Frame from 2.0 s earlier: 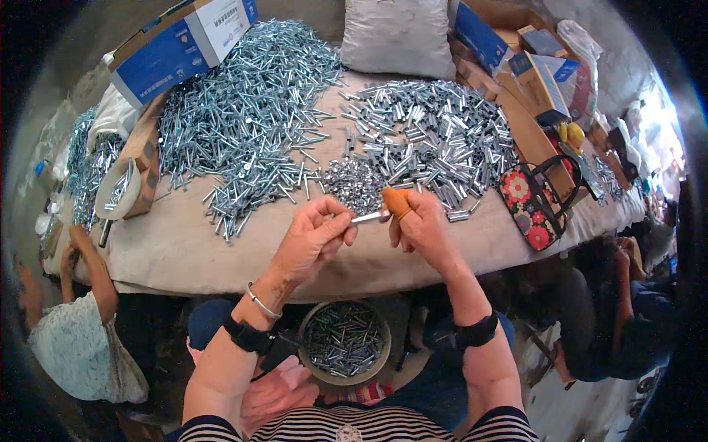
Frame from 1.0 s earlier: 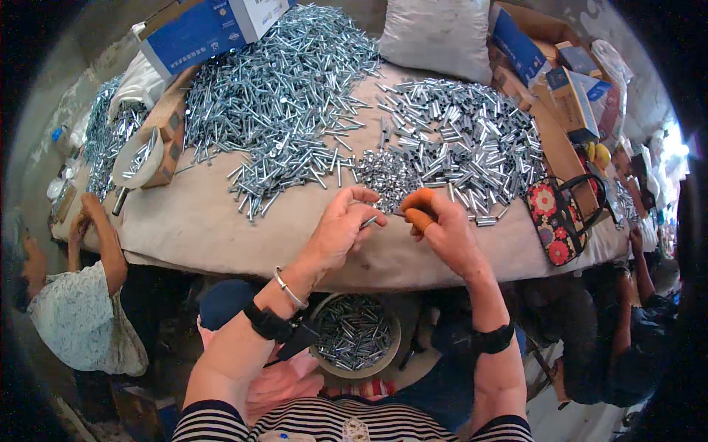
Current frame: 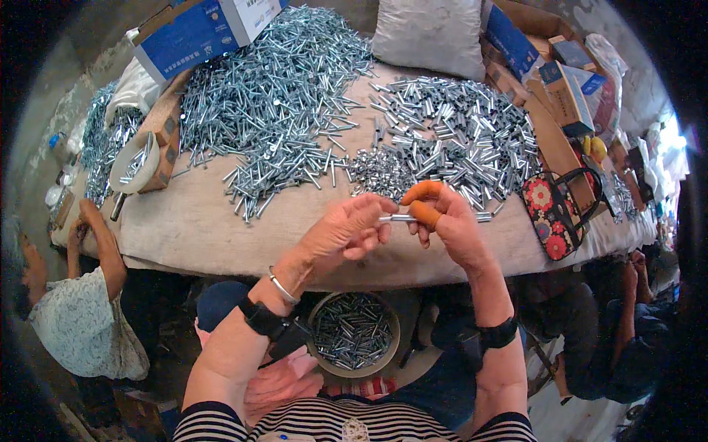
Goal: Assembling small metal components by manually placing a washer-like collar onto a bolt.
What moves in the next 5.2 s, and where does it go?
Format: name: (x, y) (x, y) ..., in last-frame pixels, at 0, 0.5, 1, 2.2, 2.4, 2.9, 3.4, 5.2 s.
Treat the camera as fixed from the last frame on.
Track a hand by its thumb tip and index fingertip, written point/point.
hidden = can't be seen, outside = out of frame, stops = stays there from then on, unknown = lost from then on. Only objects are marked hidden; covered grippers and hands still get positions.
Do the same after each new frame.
steel bolt: (384, 218) (367, 204) (363, 208) (382, 205) (380, 203) (381, 204) (382, 207) hidden
metal sleeve: (403, 218) (379, 200) (375, 203) (391, 204) (388, 202) (390, 203) (392, 205) hidden
left hand: (377, 202)/(390, 213) (364, 193)/(365, 201) (363, 195)/(364, 205) (372, 199)/(373, 204) (370, 197)/(371, 202) (371, 197)/(373, 203) (372, 197)/(371, 205) (283, 160)/(271, 153)
right hand: (412, 206)/(403, 203) (423, 202)/(425, 197) (412, 203)/(415, 199) (407, 197)/(405, 194) (404, 197)/(404, 189) (405, 196)/(404, 191) (408, 196)/(406, 201) (383, 208)/(379, 213)

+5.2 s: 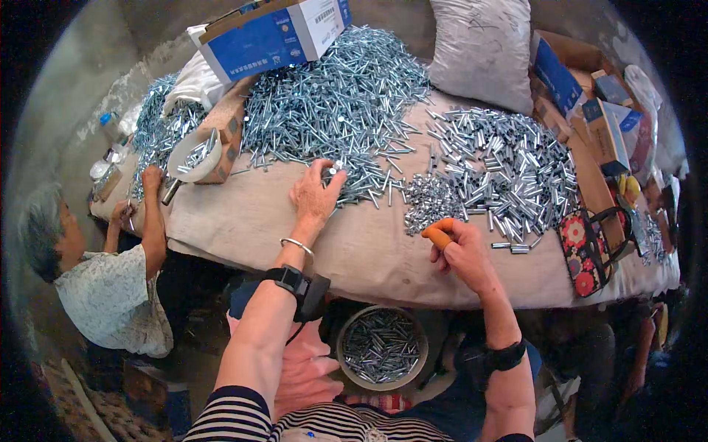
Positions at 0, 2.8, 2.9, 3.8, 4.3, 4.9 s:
handful of steel bolts: (332, 173) (360, 180) (358, 180) (372, 178) (371, 177) (378, 179)
left hand: (342, 175)/(330, 166) (359, 195)/(353, 182) (357, 192)/(351, 182) (375, 153)/(377, 154) (367, 150)/(370, 156) (369, 148)/(370, 150)
right hand: (433, 231)/(428, 235) (400, 207)/(396, 197) (399, 206)/(396, 196) (388, 183)/(388, 157) (378, 188)/(382, 167) (400, 174)/(397, 164)

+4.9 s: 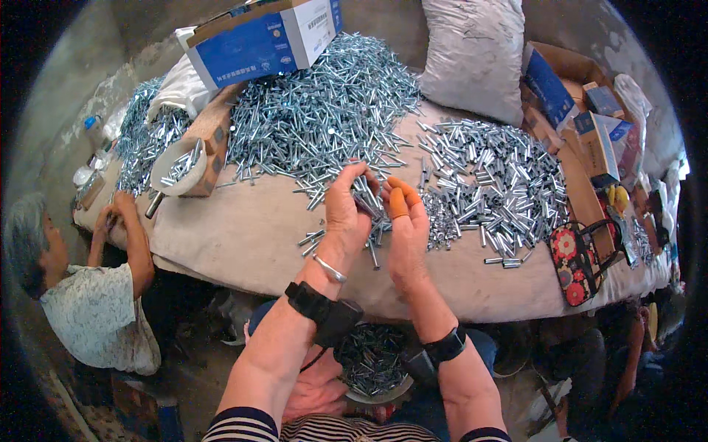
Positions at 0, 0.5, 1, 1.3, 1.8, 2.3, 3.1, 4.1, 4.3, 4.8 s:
handful of steel bolts: (370, 197) (384, 187) (384, 202) (382, 207) (387, 212) (399, 197) (383, 208) (393, 196) (392, 198) (385, 204)
left hand: (361, 165)/(360, 166) (416, 187)/(398, 166) (377, 173)/(376, 175) (384, 182)/(393, 185) (383, 179)/(382, 180) (427, 191)/(409, 170) (388, 181)/(374, 171) (423, 188)/(398, 166) (426, 200)/(405, 177) (375, 177)/(377, 179)
right hand: (392, 192)/(388, 180) (412, 185)/(393, 173) (409, 182)/(395, 170) (395, 199)/(400, 176) (413, 185)/(408, 169) (420, 192)/(400, 180) (408, 188)/(394, 177) (422, 188)/(403, 178) (423, 193)/(405, 180) (413, 187)/(402, 170)

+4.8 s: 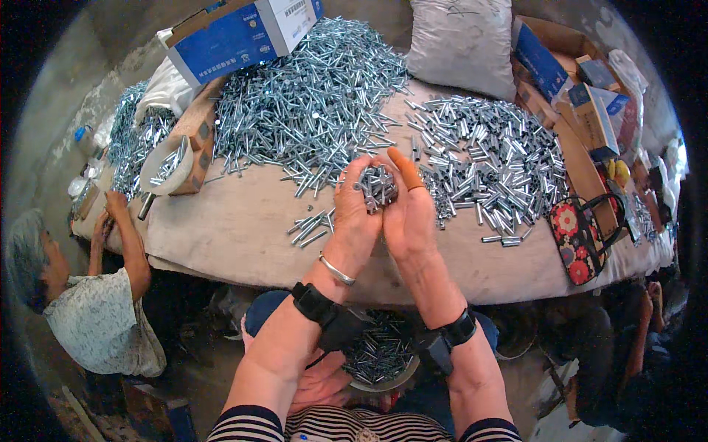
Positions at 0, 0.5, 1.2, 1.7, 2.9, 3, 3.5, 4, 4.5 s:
handful of steel bolts: (377, 186) (376, 183) (369, 184) (370, 191) (365, 196) (370, 200) (376, 197) (373, 194) (364, 185)
left hand: (365, 158)/(367, 160) (365, 155)/(365, 157) (364, 154)/(364, 153) (374, 160)/(365, 153) (361, 164)/(365, 164) (369, 169)/(375, 167) (371, 170)/(376, 168) (365, 165)/(372, 164) (349, 157)/(365, 163)
right hand: (404, 166)/(393, 150) (401, 168)/(394, 152) (381, 185)/(390, 160) (381, 189)/(387, 159) (387, 188)/(388, 178) (389, 189)/(390, 182) (421, 170)/(419, 161) (403, 177)/(401, 169) (358, 216)/(369, 203)

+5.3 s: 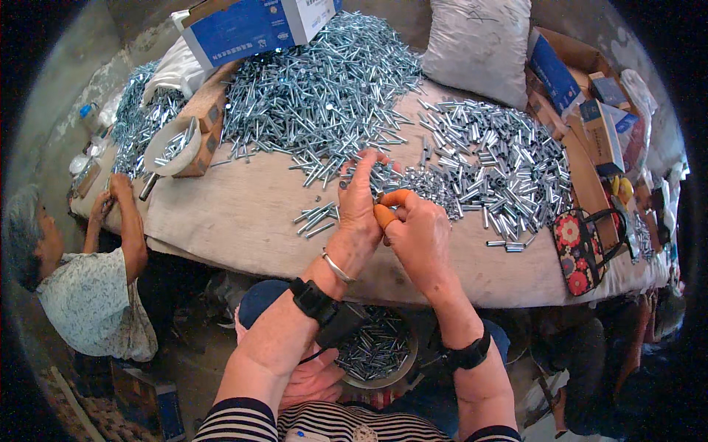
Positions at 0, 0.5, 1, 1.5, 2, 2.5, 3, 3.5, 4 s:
handful of steel bolts: (382, 181) (388, 194) (393, 196) (370, 177) (383, 184) (410, 209) (398, 202) stops
left hand: (372, 154)/(372, 160) (382, 162)/(388, 164) (395, 168)/(400, 170) (362, 148)/(369, 151) (379, 154)/(383, 158) (416, 183)/(420, 180) (401, 172)/(405, 172) (401, 174)/(411, 176) (402, 176)/(411, 176)
right hand: (387, 211)/(388, 203) (405, 188)/(406, 173) (429, 174)/(430, 168) (394, 198)/(406, 198) (419, 190)/(424, 186) (431, 181)/(432, 178) (419, 184)/(421, 172) (415, 197)/(416, 184) (425, 186)/(426, 175)

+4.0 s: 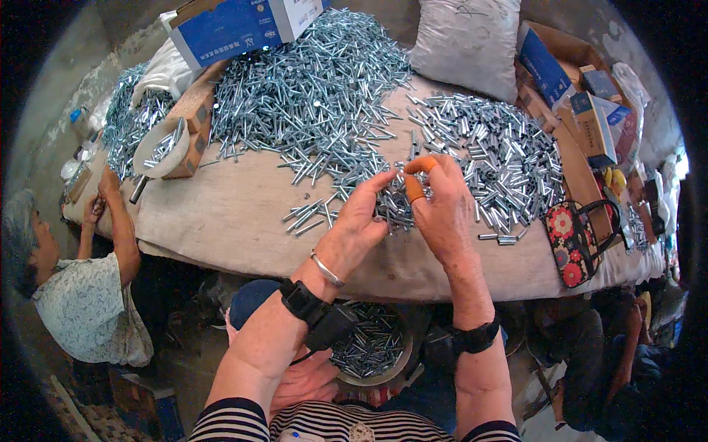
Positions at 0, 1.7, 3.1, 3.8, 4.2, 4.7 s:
handful of steel bolts: (392, 199) (363, 171) (385, 193) (397, 206) (376, 183) (374, 180)
left hand: (391, 171)/(401, 170) (350, 141)/(360, 145) (383, 170)/(385, 160) (399, 186)/(402, 176) (375, 161)/(370, 156) (366, 156)/(366, 154)
right hand: (415, 180)/(416, 169) (376, 207)/(380, 206) (422, 177)/(420, 173) (410, 170)/(414, 169) (409, 184)/(410, 187) (406, 182)/(406, 185)

